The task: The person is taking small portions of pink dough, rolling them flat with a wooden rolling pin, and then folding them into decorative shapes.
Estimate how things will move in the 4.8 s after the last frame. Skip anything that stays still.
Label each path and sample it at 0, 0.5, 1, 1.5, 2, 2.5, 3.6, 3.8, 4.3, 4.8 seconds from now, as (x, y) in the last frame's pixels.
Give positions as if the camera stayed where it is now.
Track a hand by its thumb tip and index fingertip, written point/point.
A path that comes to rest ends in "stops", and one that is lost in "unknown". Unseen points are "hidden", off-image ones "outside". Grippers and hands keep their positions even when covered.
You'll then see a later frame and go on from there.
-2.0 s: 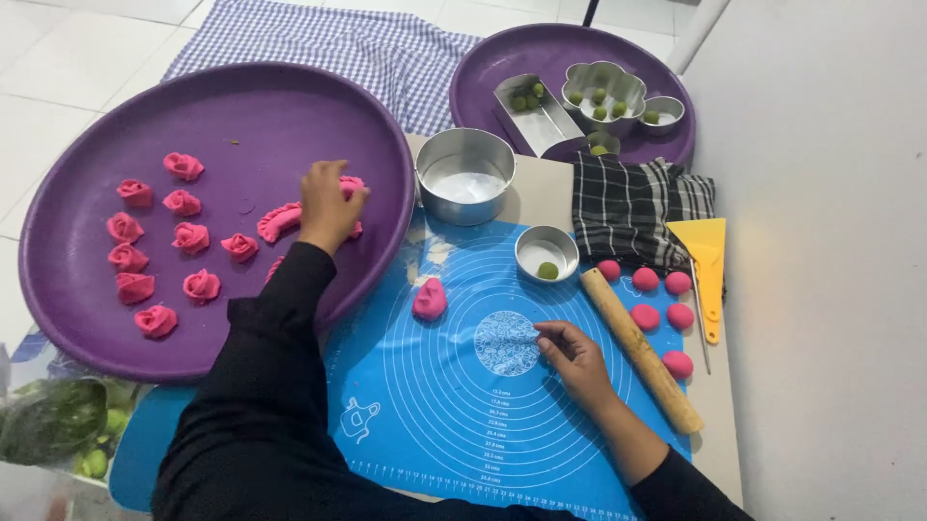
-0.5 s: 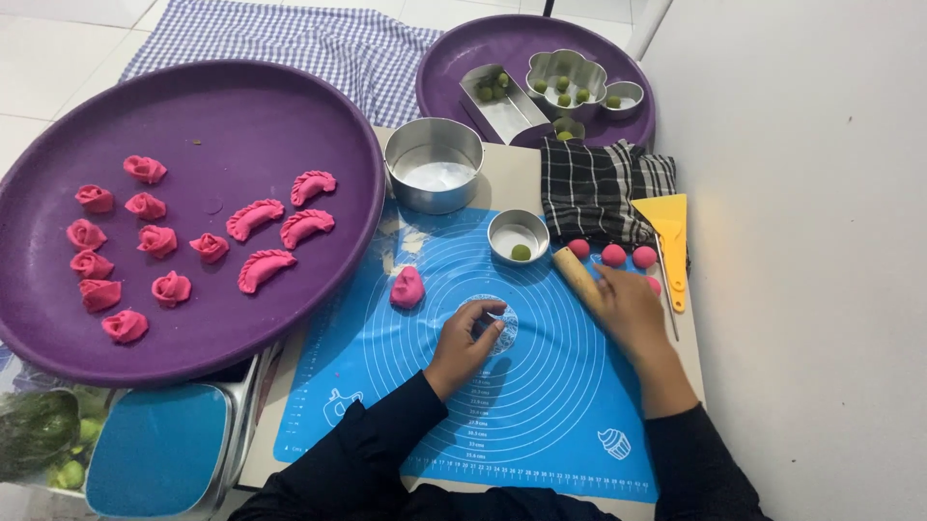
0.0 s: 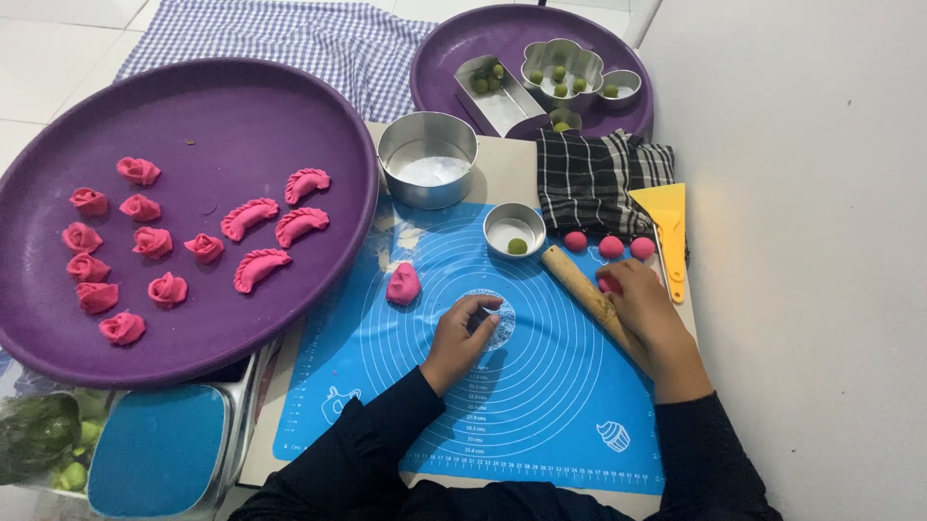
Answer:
pink dough ball: (608, 284) (609, 282) (610, 279) (669, 239) (503, 328) (501, 323) (508, 326) (512, 330) (498, 325) (505, 333)
left hand: (496, 314)/(502, 300) (493, 313)/(500, 300) (492, 313)/(498, 298) (496, 313)/(500, 299) (516, 339)/(511, 318) (509, 330)/(504, 328) (507, 335)/(503, 326) (515, 345)/(506, 304) (495, 322)/(503, 301) (495, 327)/(510, 316)
right hand: (609, 297)/(599, 271) (604, 293)/(598, 273) (603, 288)/(600, 271) (669, 238)/(683, 232) (492, 345)/(496, 323) (498, 335)/(497, 309) (507, 330)/(502, 311) (511, 326)/(504, 323) (489, 352)/(492, 305) (489, 362)/(492, 311)

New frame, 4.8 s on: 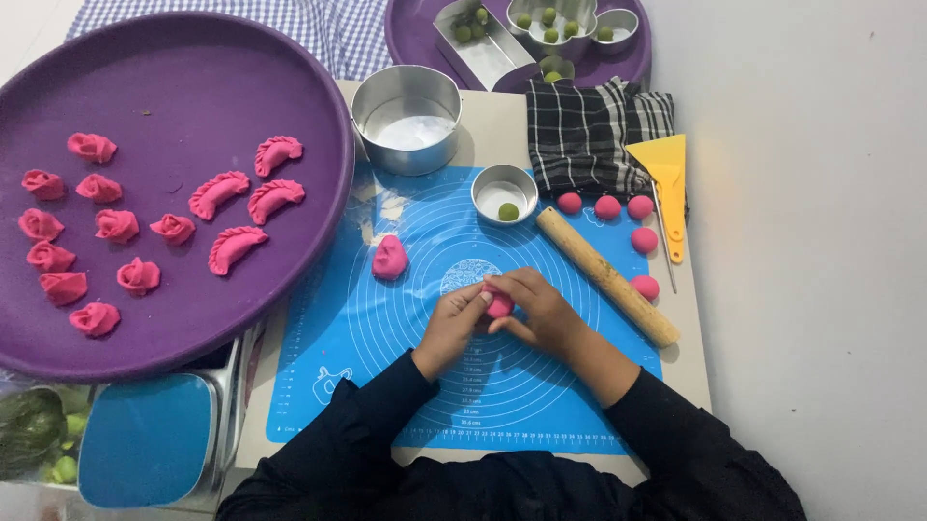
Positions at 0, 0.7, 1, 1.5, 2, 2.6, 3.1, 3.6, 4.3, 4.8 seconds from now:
left hand: (489, 295)/(504, 283) (516, 317)/(507, 288) (487, 288)/(489, 289) (515, 317)/(502, 282) (504, 303)/(508, 304) (510, 322)/(515, 268) (502, 300)/(502, 302) (503, 303)/(524, 304) (488, 293)/(502, 309) (483, 305)/(495, 322)
right hand: (483, 332)/(484, 280) (510, 299)/(499, 301) (490, 313)/(498, 273) (511, 296)/(510, 286) (522, 304)/(506, 282) (509, 302)/(515, 283) (498, 338)/(487, 278) (490, 326)/(492, 299) (495, 339)/(486, 267) (475, 331)/(470, 292)

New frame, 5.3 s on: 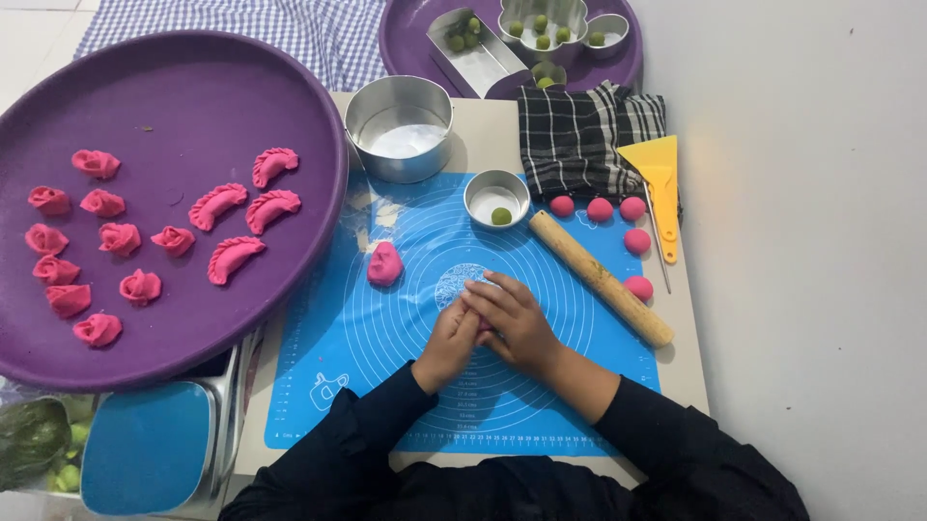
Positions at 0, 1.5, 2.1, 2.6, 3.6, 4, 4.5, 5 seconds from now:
pink dough ball: (482, 334) (479, 311) (497, 319) (493, 308) (489, 311) (485, 308) (488, 313) (516, 298)
left hand: (478, 303)/(493, 317) (497, 321)/(495, 303) (491, 315)/(516, 322) (494, 309)/(499, 297) (507, 321)/(502, 307) (494, 315)/(500, 316) (477, 297)/(496, 304) (503, 317)/(509, 334)
right hand: (468, 343)/(461, 295) (474, 318)/(466, 288) (481, 332)/(484, 310) (493, 329)/(478, 267) (487, 333)/(476, 285) (475, 324)/(472, 285) (473, 328)/(469, 285) (498, 300)/(496, 299)

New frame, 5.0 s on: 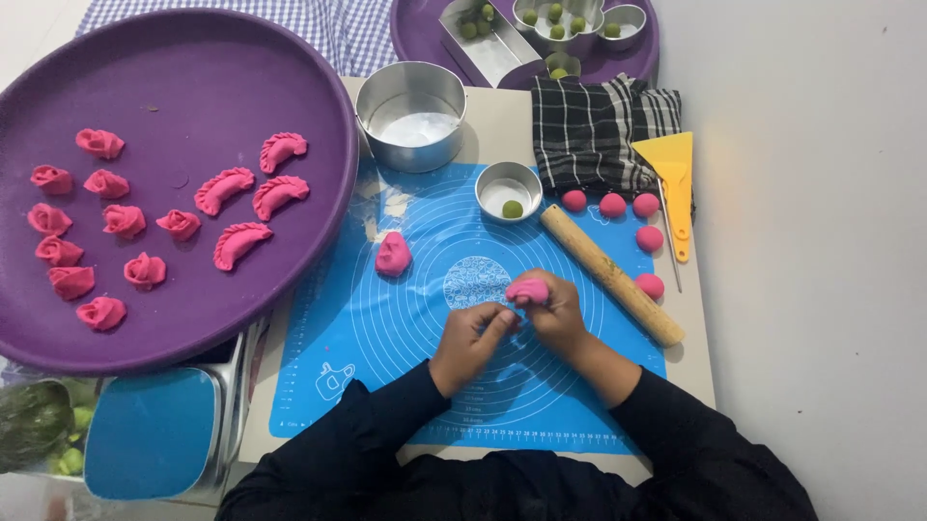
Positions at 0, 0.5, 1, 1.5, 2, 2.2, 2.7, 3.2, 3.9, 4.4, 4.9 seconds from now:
pink dough ball: (527, 292) (508, 312) (484, 301) (506, 304) (499, 308) (508, 300) (497, 306) (485, 308) (494, 311) (505, 318) (493, 310)
left hand: (514, 311)/(519, 328) (523, 331)/(520, 294) (487, 299)/(504, 294) (520, 325)/(515, 289) (503, 313)/(515, 297) (518, 335)/(515, 276) (513, 320)/(520, 296) (500, 301)/(512, 301) (495, 305)/(506, 298) (516, 336)/(518, 301) (482, 298)/(512, 301)
right hand: (509, 293)/(506, 292) (505, 293)/(503, 327) (479, 321)/(479, 343) (523, 300)/(517, 333) (506, 309)/(497, 333) (522, 287)/(505, 315) (508, 298)/(503, 325) (487, 311)/(479, 322) (501, 326)/(499, 334) (501, 342)/(492, 321) (487, 340)/(509, 284)

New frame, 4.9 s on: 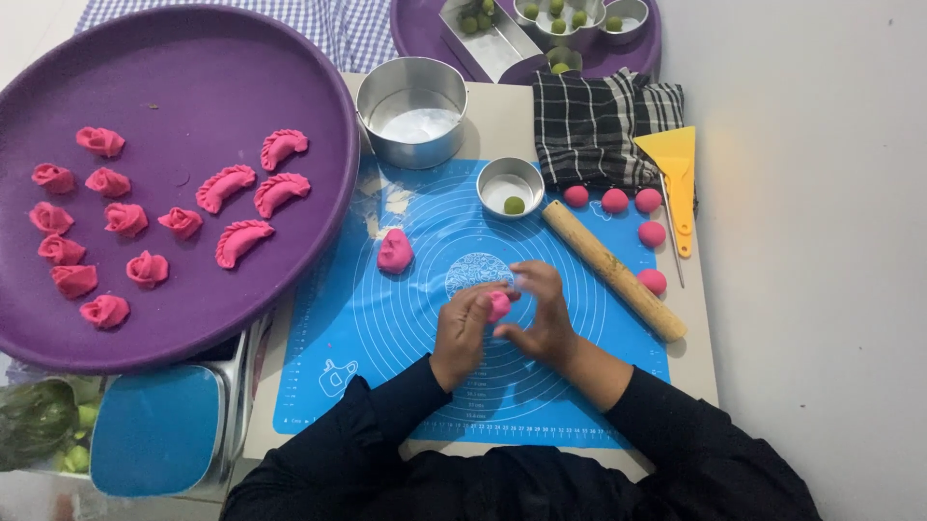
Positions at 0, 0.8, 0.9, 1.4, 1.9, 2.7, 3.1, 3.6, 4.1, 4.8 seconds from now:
pink dough ball: (497, 305) (619, 403) (631, 408) hidden hidden hidden hidden hidden hidden hidden
left hand: (485, 293)/(516, 296) (554, 422)/(558, 334) (561, 434)/(572, 358) (576, 491)/(600, 466) (576, 465)/(577, 451) (525, 396)/(524, 292) (525, 393)/(521, 297) (527, 404)/(522, 300) stops
right hand: (491, 336)/(513, 279) (610, 387)/(602, 381) (616, 384)/(621, 378) (530, 374)/(517, 336) (470, 372)/(466, 320) (553, 355)/(568, 316) (492, 335)/(511, 291) (521, 290)/(542, 253) (543, 317)/(572, 275) (577, 352)/(580, 320)

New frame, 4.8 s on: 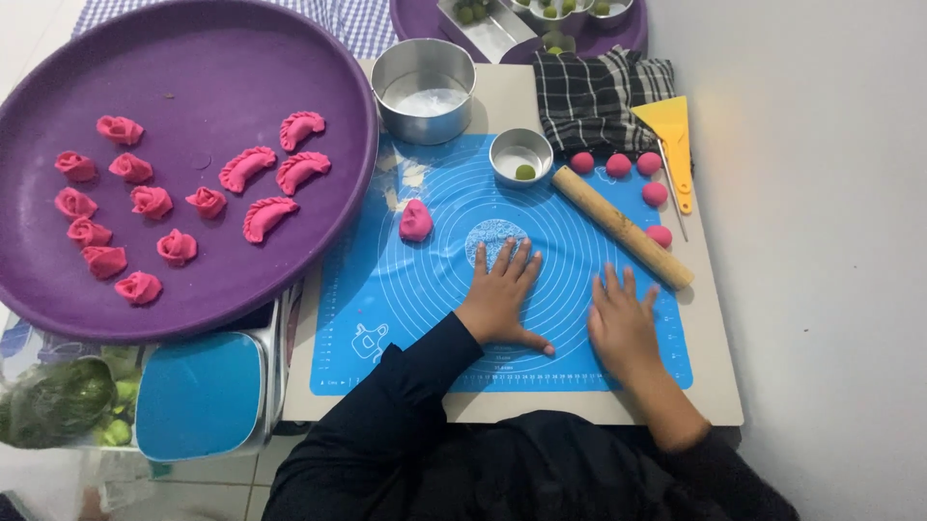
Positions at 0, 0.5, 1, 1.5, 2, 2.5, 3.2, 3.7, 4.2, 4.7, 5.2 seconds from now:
left hand: (555, 350)/(540, 256) (547, 344)/(536, 257) (555, 353)/(538, 258) (552, 349)/(538, 257) (556, 352)/(537, 256) (554, 350)/(538, 256) (539, 329)/(536, 257) (554, 352)/(538, 257) (541, 339)/(540, 257) (555, 352)/(540, 256) (538, 336)/(540, 255)
right hand: (592, 307)/(592, 279) (527, 303)/(530, 263) (582, 280)/(594, 245) (560, 346)/(554, 315) (523, 274)/(534, 246) (582, 341)/(583, 310) (504, 342)/(509, 290) (563, 266)/(575, 234) (523, 347)/(530, 303) (546, 273)/(577, 222) (505, 347)/(523, 280)

